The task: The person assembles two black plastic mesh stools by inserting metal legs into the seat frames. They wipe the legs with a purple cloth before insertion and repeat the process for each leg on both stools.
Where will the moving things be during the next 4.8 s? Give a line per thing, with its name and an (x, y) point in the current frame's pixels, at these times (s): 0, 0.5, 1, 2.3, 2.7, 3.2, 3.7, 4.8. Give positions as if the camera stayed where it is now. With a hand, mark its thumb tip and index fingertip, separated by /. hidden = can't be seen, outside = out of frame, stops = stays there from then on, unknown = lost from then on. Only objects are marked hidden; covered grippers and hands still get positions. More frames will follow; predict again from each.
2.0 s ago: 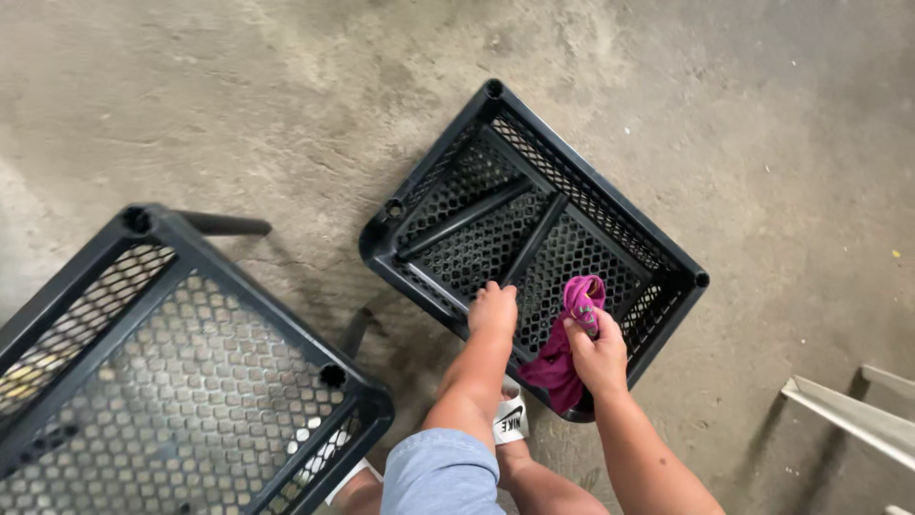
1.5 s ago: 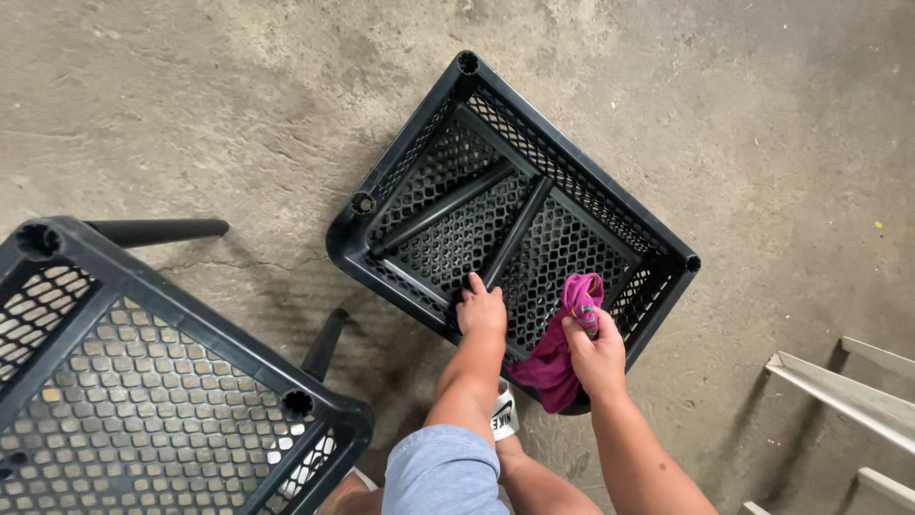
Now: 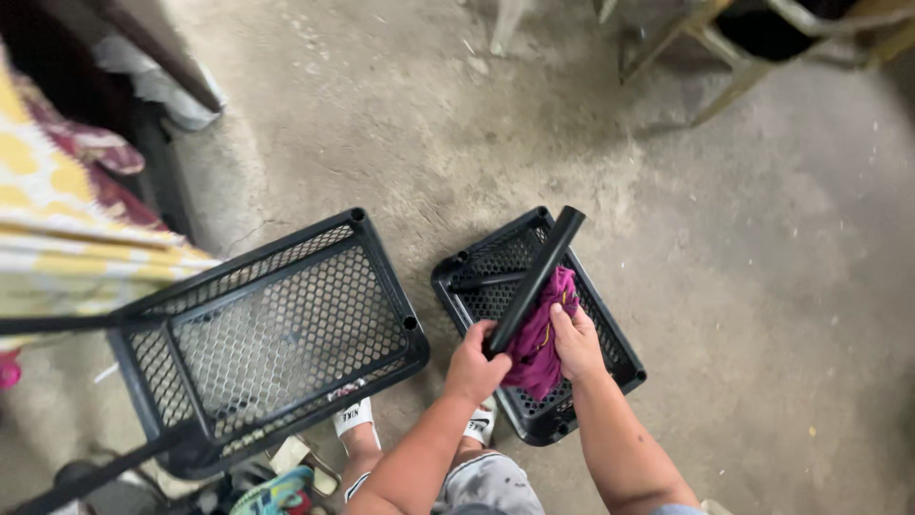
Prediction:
purple cloth: (542, 335) (532, 298) (379, 395) (249, 462) (290, 439) (200, 449) (190, 510) (217, 461)
black tube leg: (533, 282) (461, 347) (337, 465) outside outside (200, 510) outside outside
left hand: (510, 353)/(495, 322) (451, 438)/(423, 400) outside outside outside outside outside outside
right hand: (558, 302)/(550, 289) (558, 248)/(527, 232) (389, 348)/(355, 342) (216, 380)/(186, 393) (226, 338)/(210, 354) (183, 393)/(134, 372) (194, 510)/(140, 483) (193, 430)/(145, 417)

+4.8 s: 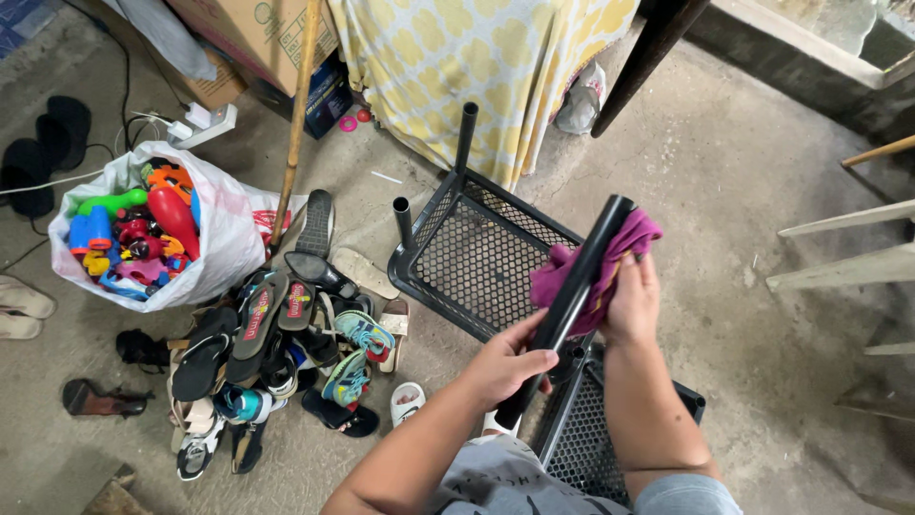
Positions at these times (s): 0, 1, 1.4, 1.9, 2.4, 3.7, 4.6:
purple cloth: (603, 269) (530, 304) (571, 274) (560, 281) (524, 317) (519, 326) (560, 322)
black tube leg: (566, 309) (513, 254) (546, 282) (534, 262) (492, 235) (477, 221) (448, 236)
left hand: (552, 356)/(556, 315) (505, 278)/(506, 259) (527, 297)/(542, 282) (530, 284)/(530, 261) (505, 255)/(492, 232) (491, 248)/(488, 232) (494, 256)/(476, 240)
right hand: (623, 252)/(614, 231) (524, 333)/(517, 316) (571, 277)/(571, 261) (562, 288)/(551, 279) (524, 331)/(519, 315) (527, 327)/(519, 319) (593, 306)/(584, 285)

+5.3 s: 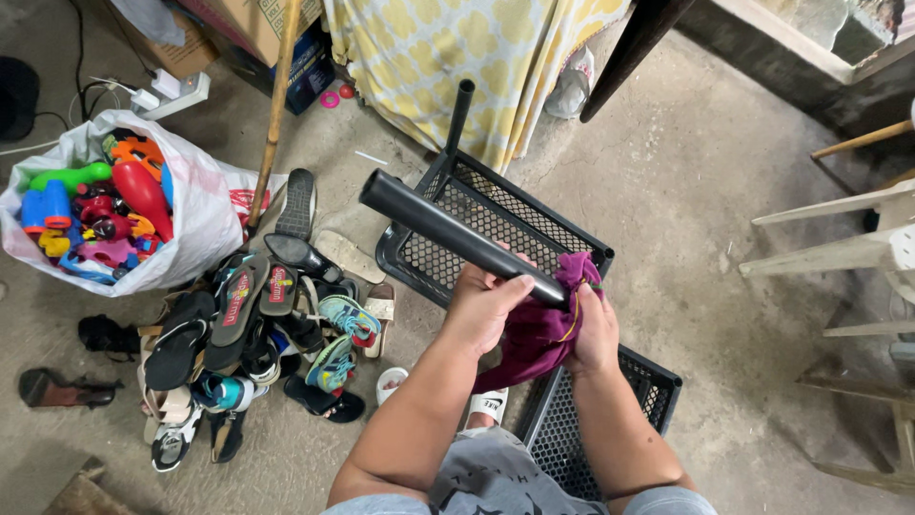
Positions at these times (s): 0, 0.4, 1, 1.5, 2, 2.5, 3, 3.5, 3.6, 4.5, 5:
purple cloth: (546, 323) (557, 309) (542, 295) (553, 284) (596, 291) (609, 290) (617, 304) (614, 302) (614, 300) (600, 301) (612, 288)
black tube leg: (465, 240) (448, 245) (449, 228) (481, 182) (571, 198) (615, 201) (623, 206) (618, 216) (619, 219) stops
left hand: (528, 280)/(504, 268) (504, 260)/(482, 248) (499, 247)/(484, 230) (523, 219)/(506, 210) (584, 231)/(573, 223) (612, 235)/(603, 227) (621, 234)/(613, 223) (615, 234)/(610, 222) stops
right hand: (585, 287)/(573, 276) (586, 293)/(579, 276) (570, 275)/(569, 264) (582, 267)/(582, 262) (627, 281)/(627, 279) (634, 282)/(636, 277) (638, 297)/(640, 293) (633, 296)/(636, 289) (630, 294)/(633, 287) (615, 296)/(617, 292) (625, 283)/(628, 276)

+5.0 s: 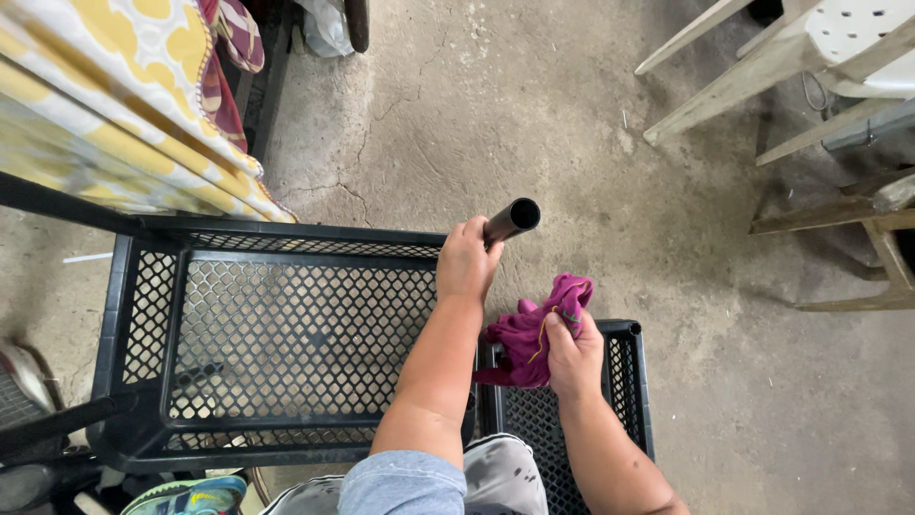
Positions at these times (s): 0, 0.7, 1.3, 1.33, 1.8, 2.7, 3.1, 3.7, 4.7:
purple cloth: (535, 335) (538, 336) (517, 349) (515, 351) (481, 397) (452, 504) outside outside (593, 499)
left hand: (501, 243)/(486, 227) (492, 254)/(468, 228) (457, 296)/(442, 273) (454, 300)/(439, 275) (417, 361)/(410, 331) (408, 485)/(410, 447) (529, 497)/(523, 460) (596, 455)/(597, 439) (545, 389)/(545, 384)
right hand: (551, 316)/(550, 302) (555, 314)/(555, 302) (535, 322)/(534, 310) (534, 324)/(533, 312) (511, 369)/(512, 361) (487, 482)/(488, 477) (580, 494)/(581, 488) outside/(669, 514) (615, 492)/(619, 481)

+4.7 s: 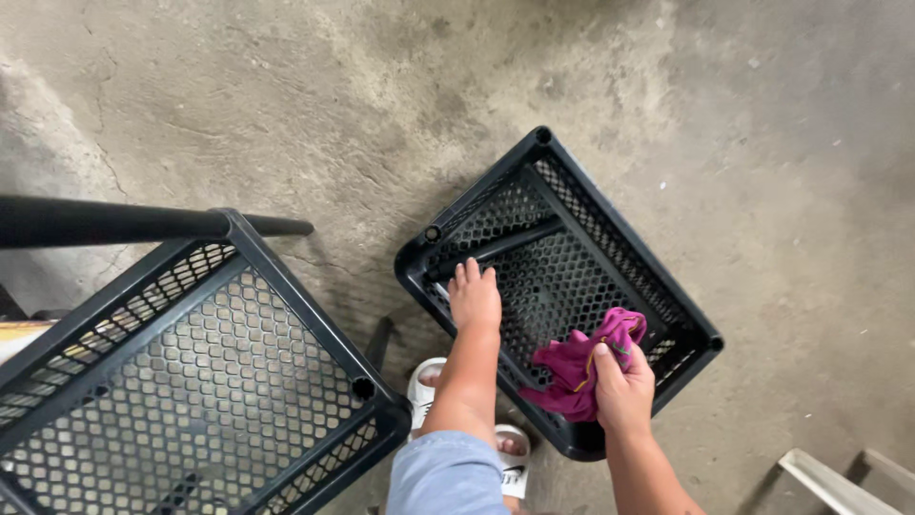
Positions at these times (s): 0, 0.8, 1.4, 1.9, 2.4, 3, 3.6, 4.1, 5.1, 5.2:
purple cloth: (582, 366) (580, 346) (584, 351) (627, 395) (774, 469) outside hidden hidden outside outside
black tube leg: (500, 246) (506, 239) (519, 241) (554, 281) (605, 393) outside outside hidden outside hidden
left hand: (487, 278)/(487, 271) (485, 269)/(483, 269) (503, 293)/(507, 281) (549, 357)/(512, 315) outside/(523, 468) outside outside unknown
right hand: (600, 344)/(599, 327) (596, 331)/(597, 316) (602, 333)/(602, 318) (654, 362)/(652, 345) (853, 417)/(835, 377) outside unknown

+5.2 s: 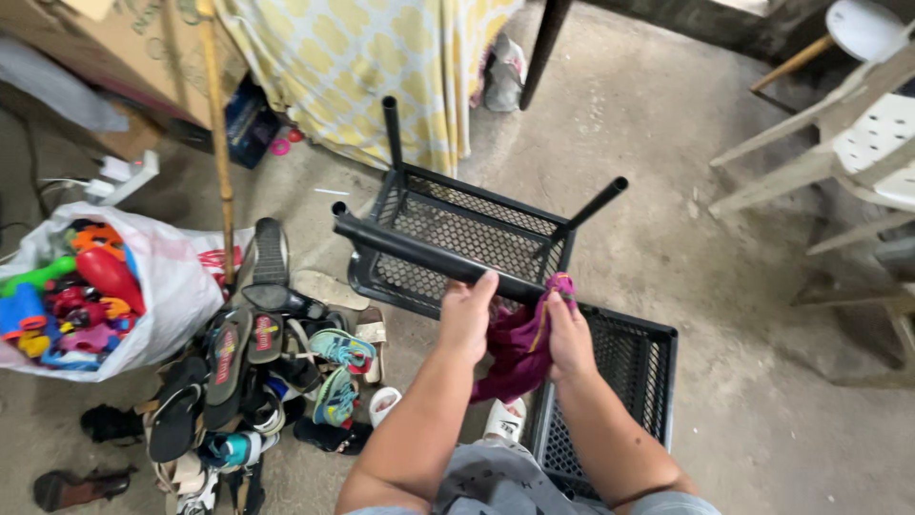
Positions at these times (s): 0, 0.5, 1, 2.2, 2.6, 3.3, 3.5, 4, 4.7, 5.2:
purple cloth: (523, 340) (571, 304) (530, 325) (527, 322) (606, 267) (524, 329) (527, 335) (617, 273) (624, 281) (604, 284)
black tube leg: (439, 259) (513, 266) (508, 270) (510, 267) (547, 318) (503, 271) (501, 277) (553, 334) (539, 339) (525, 357)
left hand: (494, 276)/(484, 266) (515, 291)/(509, 265) (508, 293)/(517, 280) (509, 289)/(510, 267) (532, 330)/(540, 310) (492, 294)/(499, 281) (504, 301)/(505, 284) (532, 342)/(547, 327) (527, 349)/(542, 336) (523, 363)/(538, 352)
right hand: (559, 295)/(550, 293) (577, 298)/(590, 284) (514, 367)/(514, 340) (524, 345)/(518, 340) (600, 272)/(599, 252) (526, 353)/(518, 346) (528, 352)/(520, 343) (634, 264)/(628, 245) (667, 261)/(624, 245) (606, 287)/(625, 254)

